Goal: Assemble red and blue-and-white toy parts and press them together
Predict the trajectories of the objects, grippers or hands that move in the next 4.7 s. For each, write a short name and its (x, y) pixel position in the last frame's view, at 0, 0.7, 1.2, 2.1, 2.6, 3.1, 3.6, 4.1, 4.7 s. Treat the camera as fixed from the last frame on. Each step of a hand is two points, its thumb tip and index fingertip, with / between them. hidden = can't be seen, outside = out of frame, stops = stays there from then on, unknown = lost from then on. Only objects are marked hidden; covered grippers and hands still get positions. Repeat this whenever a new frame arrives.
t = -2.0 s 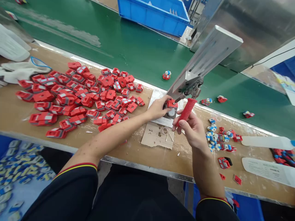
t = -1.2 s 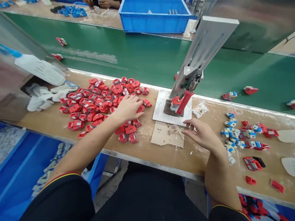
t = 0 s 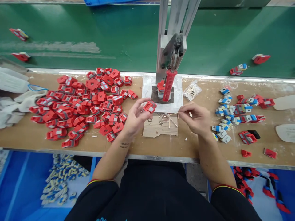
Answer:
red toy body: (149, 107) (157, 125) (154, 124) (152, 117) (155, 118) (156, 118) (155, 117) (153, 117) (152, 113)
cotton swab: (173, 114) (164, 121) (167, 120) (167, 116) (170, 118) (164, 119) (167, 118) (172, 115) (173, 122)
left hand: (150, 109)/(150, 100) (165, 130)/(165, 122) (164, 128)/(164, 121) (161, 121)/(158, 114) (162, 122)/(161, 115) (164, 123)/(162, 115) (163, 122)/(161, 115) (160, 120)/(156, 113) (157, 118)/(152, 108)
right hand: (177, 112)/(178, 114) (170, 120)/(172, 120) (171, 119)/(172, 121) (169, 116)/(168, 120) (176, 115)/(181, 117) (169, 118)/(172, 119) (171, 116)/(175, 119) (175, 117)/(175, 114) (219, 116)/(215, 110)

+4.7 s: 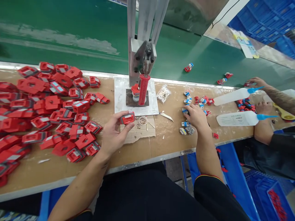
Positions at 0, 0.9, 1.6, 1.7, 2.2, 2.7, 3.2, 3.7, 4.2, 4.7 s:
red press lever handle: (143, 90) (143, 90) (143, 90) (143, 90) (143, 90) (143, 90) (143, 90) (148, 99) hidden hidden
red toy body: (128, 118) (130, 121) (129, 118) (129, 120) (130, 122) (135, 129) (131, 130) (125, 102) stops
blue-and-white toy part: (185, 111) (151, 116) (139, 123) (140, 125) (135, 130) (139, 140) (135, 139) hidden hidden hidden
left hand: (134, 122)/(128, 112) (136, 126)/(135, 115) (131, 126)/(135, 115) (132, 129)/(135, 117) (138, 138)/(133, 120) (140, 149)/(135, 126) (134, 149)/(130, 125) (125, 111)/(131, 104) (124, 111)/(128, 103) (126, 111)/(129, 102)
right hand: (185, 114)/(182, 109) (149, 124)/(149, 111) (136, 127)/(138, 120) (134, 130)/(138, 122) (138, 135)/(136, 121) (142, 147)/(138, 122) (146, 142)/(141, 120) (164, 125)/(145, 117) unknown

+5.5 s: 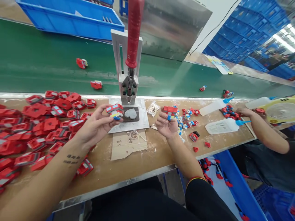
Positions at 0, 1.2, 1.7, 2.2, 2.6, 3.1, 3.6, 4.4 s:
red press lever handle: (134, 31) (134, 42) (131, 115) (130, 110) (129, 108) stops
red and blue toy assembly: (170, 112) (160, 100) stops
red toy body: (114, 109) (127, 106) stops
red toy body: (95, 117) (95, 117) (95, 117) (95, 117) (95, 117) (98, 116) (113, 127) (120, 136)
blue-and-white toy part: (117, 115) (131, 115) (131, 115) (130, 115) (127, 115) stops
cotton swab: hidden hidden hidden hidden hidden hidden (131, 136) (139, 130)
left hand: (116, 117)/(111, 107) (131, 112)/(130, 103) (131, 111)/(131, 103) (131, 113)/(131, 104) (122, 113)/(125, 101) (98, 119)/(102, 118) (121, 132)/(114, 123) (118, 128)/(125, 130)
right hand: (164, 115)/(162, 115) (118, 58)/(119, 41) (136, 111)/(125, 111) (126, 119)/(128, 117) (144, 115)/(142, 105) (137, 138)/(138, 133) (132, 134)/(132, 138) (143, 126)/(150, 126)

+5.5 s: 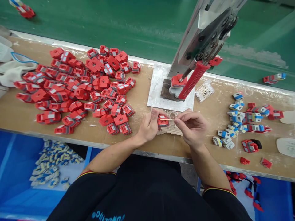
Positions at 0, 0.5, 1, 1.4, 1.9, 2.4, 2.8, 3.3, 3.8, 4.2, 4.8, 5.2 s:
red toy body: (163, 122) (162, 119) (165, 120) (165, 119) (163, 117) (160, 116) (161, 116) (161, 115) (164, 117) stops
cotton swab: (168, 120) (174, 121) (167, 122) (166, 122) (170, 122) (175, 116) (173, 114) (173, 115) (181, 119) (173, 123) (172, 123) (174, 121)
left hand: (158, 106)/(168, 121) (158, 105)/(167, 120) (159, 109)/(166, 122) (159, 109)/(165, 121) (158, 110)/(164, 118) (152, 100)/(160, 116) (159, 105)/(162, 114) (160, 106)/(161, 114) (164, 108)/(165, 116) (165, 112)/(166, 119) stops
right hand: (174, 119)/(180, 123) (180, 120)/(187, 126) (172, 122)/(178, 129) (172, 122)/(177, 129) (178, 120)/(182, 128) (177, 115)/(179, 119) (177, 114)/(178, 118) (177, 113)/(178, 117) (188, 117)/(195, 121) (178, 120)/(186, 124) stops

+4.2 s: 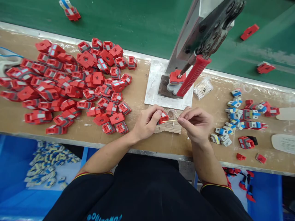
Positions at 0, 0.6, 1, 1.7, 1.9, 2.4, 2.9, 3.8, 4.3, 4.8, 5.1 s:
red toy body: (162, 117) (162, 117) (161, 117) (161, 116) (161, 116) (159, 120) (155, 109) (162, 108) (161, 116) (157, 124) (154, 124)
blue-and-white toy part: (215, 139) (215, 139) (215, 139) (215, 139) (215, 139) (214, 138) (214, 138) (182, 109) (173, 117) (164, 117) (160, 118)
cotton swab: (171, 121) (170, 121) (172, 119) (170, 121) (174, 121) (178, 119) stops
left hand: (163, 110)/(164, 117) (163, 109)/(163, 117) (163, 110)/(163, 116) (163, 109)/(163, 115) (160, 107)/(163, 115) (150, 108)/(161, 118) (149, 95)/(158, 107) (159, 111)/(162, 103) (160, 113)/(164, 112) (161, 109)/(153, 121) (158, 102)/(154, 120)
right hand: (177, 118)/(184, 123) (176, 118)/(183, 123) (176, 118)/(183, 124) (174, 120)/(182, 126) (183, 119)/(189, 125) (181, 119)/(184, 115) (214, 141)/(213, 136) (182, 113)/(181, 101) (171, 122)/(167, 116) (163, 130)/(152, 121) (155, 126)/(152, 116)

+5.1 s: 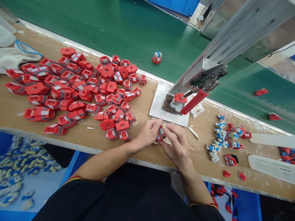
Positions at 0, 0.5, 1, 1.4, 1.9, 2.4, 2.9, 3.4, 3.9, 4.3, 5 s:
red press lever handle: (194, 102) (194, 102) (194, 102) (194, 102) (194, 102) (194, 104) hidden outside stops
red toy body: (180, 99) (180, 99) (180, 99) (180, 99) (180, 99) (180, 99) (180, 99) (180, 98) (237, 124) (228, 103) (224, 92)
red toy body: (160, 134) (174, 142) (172, 143) (172, 141) (161, 132) (168, 113) (166, 112) (166, 112) (165, 96) (167, 92) (175, 95)
blue-and-white toy part: (177, 106) (177, 106) (177, 106) (177, 106) (177, 106) (177, 106) (177, 106) (179, 107) (238, 132) (225, 110) (230, 89)
blue-and-white toy part: (165, 130) (176, 132) (174, 133) (179, 133) (171, 128) hidden hidden hidden hidden (174, 103) hidden
left hand: (166, 116)/(158, 131) (173, 157)/(179, 128) (172, 155)/(175, 127) (172, 155)/(173, 128) (162, 140)/(168, 123) (166, 118)/(170, 113) (167, 117)/(170, 111) (165, 116)/(170, 110) (173, 96)/(169, 89) (170, 94)/(167, 93) (176, 102)/(173, 91)
right hand: (160, 137)/(164, 127) (174, 147)/(196, 131) (172, 146)/(184, 138) (165, 157)/(194, 132) (184, 135)/(202, 119) (187, 132)/(182, 121) unknown

